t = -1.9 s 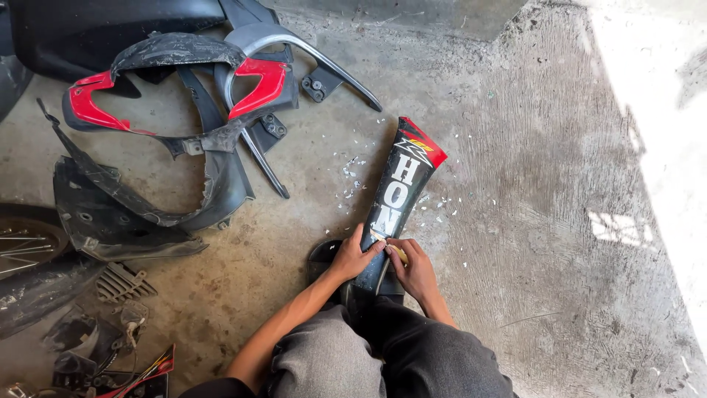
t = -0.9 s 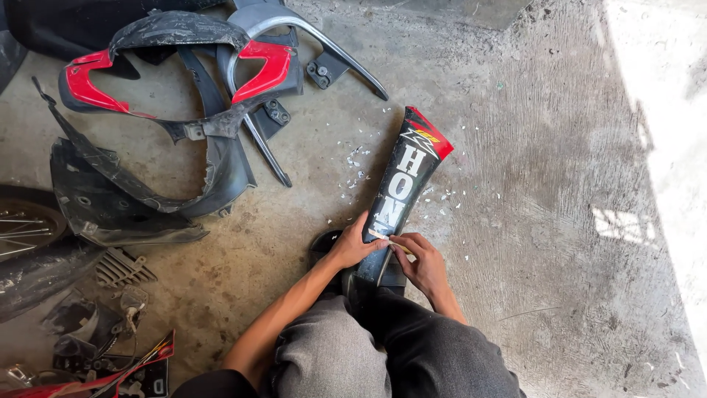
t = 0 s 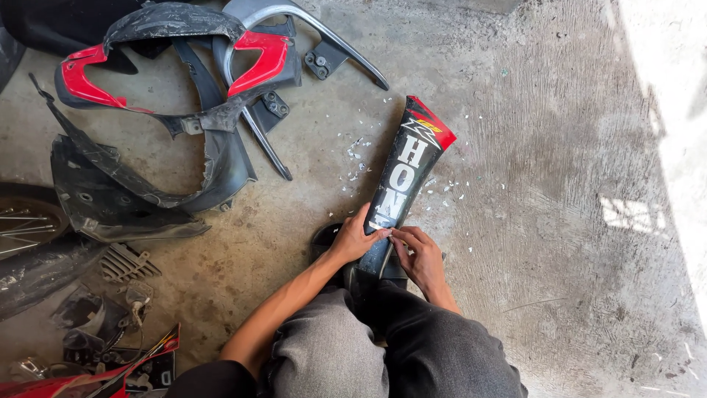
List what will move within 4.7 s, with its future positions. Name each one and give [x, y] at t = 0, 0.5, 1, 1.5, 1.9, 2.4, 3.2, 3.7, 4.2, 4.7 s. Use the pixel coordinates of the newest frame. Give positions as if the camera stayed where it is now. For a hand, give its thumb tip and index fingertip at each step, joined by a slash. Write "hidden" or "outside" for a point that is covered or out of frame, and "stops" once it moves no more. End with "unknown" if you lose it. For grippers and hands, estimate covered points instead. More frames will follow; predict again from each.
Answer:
left hand: [392, 234]/[378, 204] [394, 229]/[377, 205] [389, 234]/[371, 198] [387, 231]/[384, 199] [384, 231]/[381, 200] [386, 226]/[382, 199] [387, 230]/[380, 192] stops

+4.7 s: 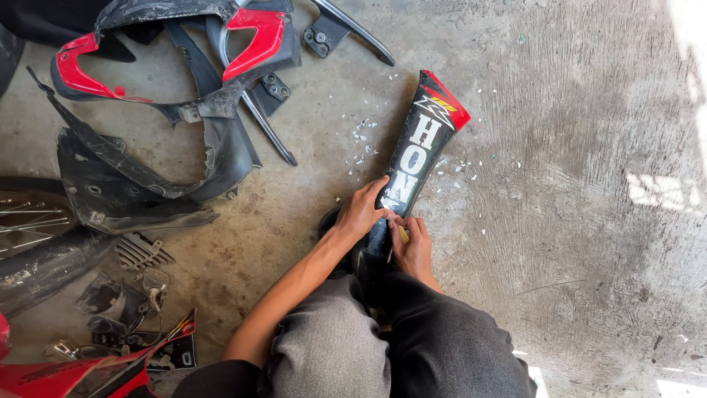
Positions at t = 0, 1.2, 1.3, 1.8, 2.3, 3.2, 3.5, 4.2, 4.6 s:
small yellow-handled knife: [400, 228] [402, 222] [402, 223] [402, 221] [406, 216] [403, 221] [408, 219] [457, 223] [449, 226]
left hand: [393, 218]/[387, 180] [396, 215]/[386, 170] [396, 215]/[387, 171] [396, 213]/[386, 171] [398, 209]/[386, 171] [398, 210]/[386, 171] [400, 215]/[385, 172] [413, 264]/[424, 229] [391, 227]/[398, 194]
right hand: [390, 225]/[395, 226] [393, 223]/[397, 222] [392, 221]/[397, 223] [392, 219]/[398, 222] [399, 217]/[403, 216] [395, 218]/[399, 219] [401, 221]/[404, 222] [457, 213]/[456, 210] [447, 217]/[447, 214]

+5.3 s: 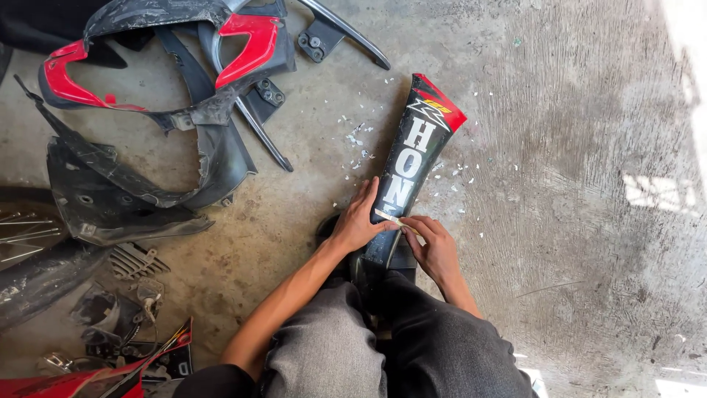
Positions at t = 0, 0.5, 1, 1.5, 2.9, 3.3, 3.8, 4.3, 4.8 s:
small yellow-handled knife: [397, 221] [399, 221] [400, 222] [400, 222] [401, 217] [401, 222] [408, 229] [398, 217] [401, 220]

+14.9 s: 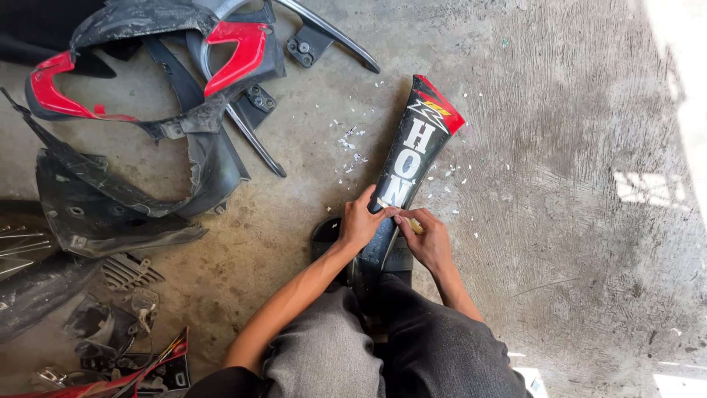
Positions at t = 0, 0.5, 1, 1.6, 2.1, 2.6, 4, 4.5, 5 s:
left hand: [402, 210]/[379, 186] [400, 208]/[378, 184] [406, 230]/[377, 175] [400, 218]/[379, 177] [399, 214]/[381, 179] [400, 212]/[379, 194] [400, 208]/[374, 202] stops

